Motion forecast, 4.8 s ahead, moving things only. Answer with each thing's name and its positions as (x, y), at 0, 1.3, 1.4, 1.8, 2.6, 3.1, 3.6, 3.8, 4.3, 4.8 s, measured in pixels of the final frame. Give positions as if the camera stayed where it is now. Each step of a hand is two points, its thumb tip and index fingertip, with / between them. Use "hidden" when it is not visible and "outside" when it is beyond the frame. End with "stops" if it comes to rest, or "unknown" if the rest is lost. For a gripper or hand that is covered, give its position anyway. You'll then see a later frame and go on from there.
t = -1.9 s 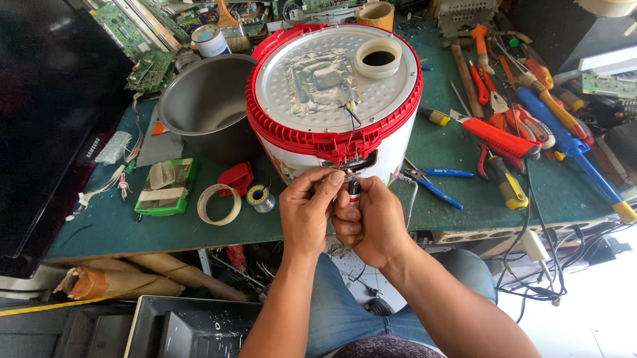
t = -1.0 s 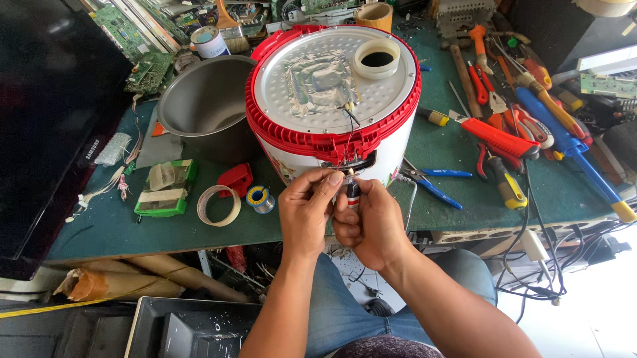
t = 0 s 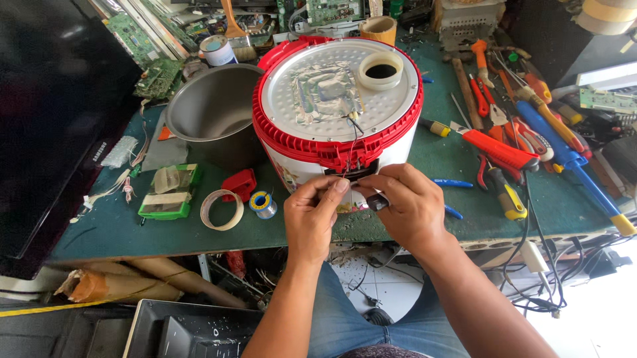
left hand: (346, 184)/(344, 180) (349, 187)/(346, 181) (357, 190)/(352, 182) (347, 183)/(346, 177) (355, 184)/(349, 179) (366, 188)/(355, 181) (362, 186)/(356, 181) (360, 186)/(356, 180) (358, 190)/(348, 179) (354, 186)/(350, 178)

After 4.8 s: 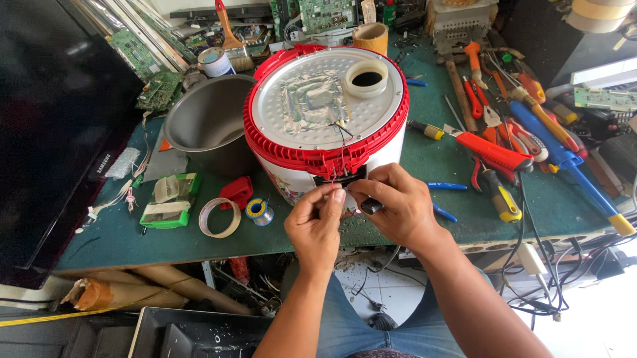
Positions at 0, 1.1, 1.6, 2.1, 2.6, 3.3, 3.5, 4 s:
small white and red lighter with black top: (370, 206) (360, 216) (353, 215) (349, 208) (346, 207) (352, 205) stops
right hand: (357, 188)/(355, 189) (371, 191)/(349, 222) (364, 191)/(340, 223) (355, 193)/(341, 214) (352, 192)/(337, 214) (357, 188)/(345, 211) (358, 188)/(346, 210) (364, 187)/(343, 215)

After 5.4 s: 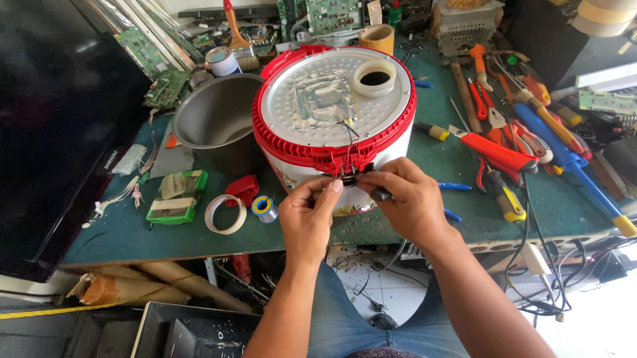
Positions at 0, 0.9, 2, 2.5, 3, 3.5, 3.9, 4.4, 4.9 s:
small white and red lighter with black top: (380, 194) (380, 200) (380, 201) (416, 225) (381, 299) (174, 228) (169, 210) stops
left hand: (339, 185)/(339, 183) (350, 198)/(340, 187) (355, 196)/(346, 185) (348, 197)/(337, 184) (378, 297)/(381, 292) (173, 243)/(165, 226) (174, 210)/(159, 195) (315, 225)/(310, 222) (347, 184)/(340, 181)
right hand: (366, 184)/(362, 179) (362, 186)/(360, 185) (362, 187)/(362, 185) (391, 227)/(393, 216) (388, 308)/(399, 293) (427, 271)/(436, 265) (441, 260)/(447, 259) (442, 191)/(438, 185) (434, 191)/(435, 181)

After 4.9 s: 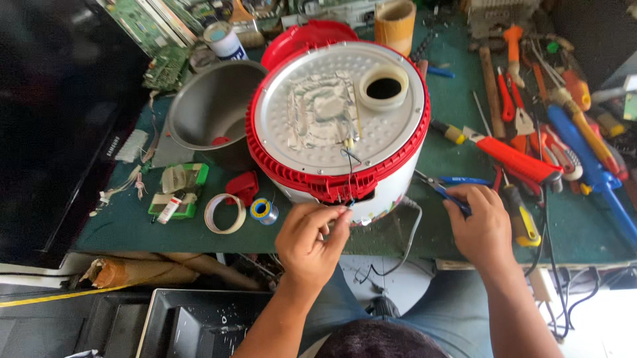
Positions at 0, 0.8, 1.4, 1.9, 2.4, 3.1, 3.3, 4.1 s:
left hand: (349, 210)/(341, 207) (347, 201)/(342, 201) (347, 202)/(336, 197) (351, 197)/(339, 200) (343, 200)/(333, 202) stops
right hand: (447, 202)/(449, 192) (392, 212)/(391, 208) (360, 208)/(359, 197) (361, 206)/(368, 203) (350, 197)/(364, 202) (351, 196)/(368, 200) (349, 198)/(365, 200) (351, 202)/(364, 203)

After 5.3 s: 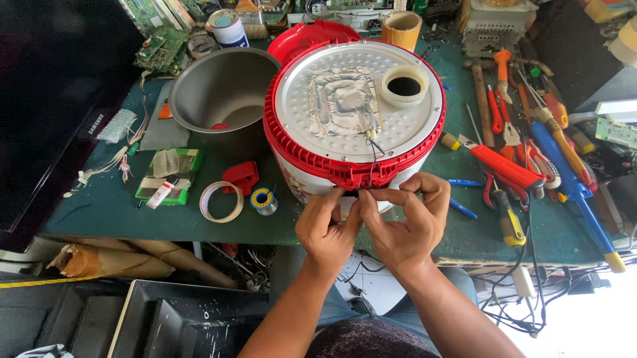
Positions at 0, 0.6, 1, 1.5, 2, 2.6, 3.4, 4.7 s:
left hand: (361, 197)/(345, 187) (355, 197)/(347, 189) (358, 197)/(357, 191) (357, 193)/(364, 195) (357, 193)/(367, 205) (357, 191)/(366, 205) (353, 198)/(355, 187) (352, 194)/(348, 191)
right hand: (364, 190)/(376, 194) (360, 192)/(371, 194) (361, 199)/(369, 194) (367, 201)/(371, 194) (373, 200)/(372, 190) (373, 184)/(394, 190) (368, 195)/(374, 193) (365, 194)/(372, 194)

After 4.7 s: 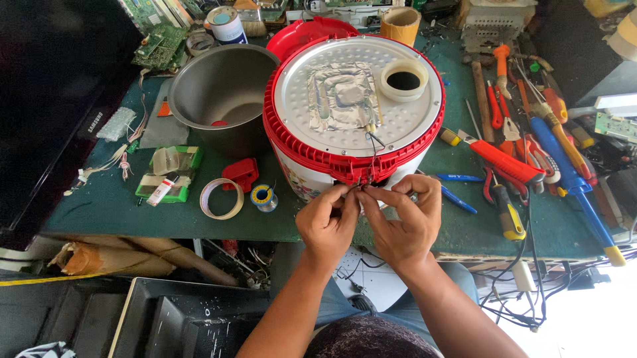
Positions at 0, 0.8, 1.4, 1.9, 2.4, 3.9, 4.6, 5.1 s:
thin red wire: (358, 188) (371, 187) (371, 183) (370, 182) (366, 181) hidden hidden hidden
left hand: (352, 190)/(347, 187) (370, 182)/(319, 170) (368, 180)/(323, 166) (365, 180)/(322, 166) (362, 183)/(321, 169) (360, 180)/(329, 171) stops
right hand: (365, 189)/(371, 188) (373, 179)/(382, 188) (370, 178)/(384, 185) (382, 180)/(393, 172) (379, 170)/(368, 165) (384, 156)/(370, 144) (374, 151)/(356, 144) (372, 139)/(357, 144)

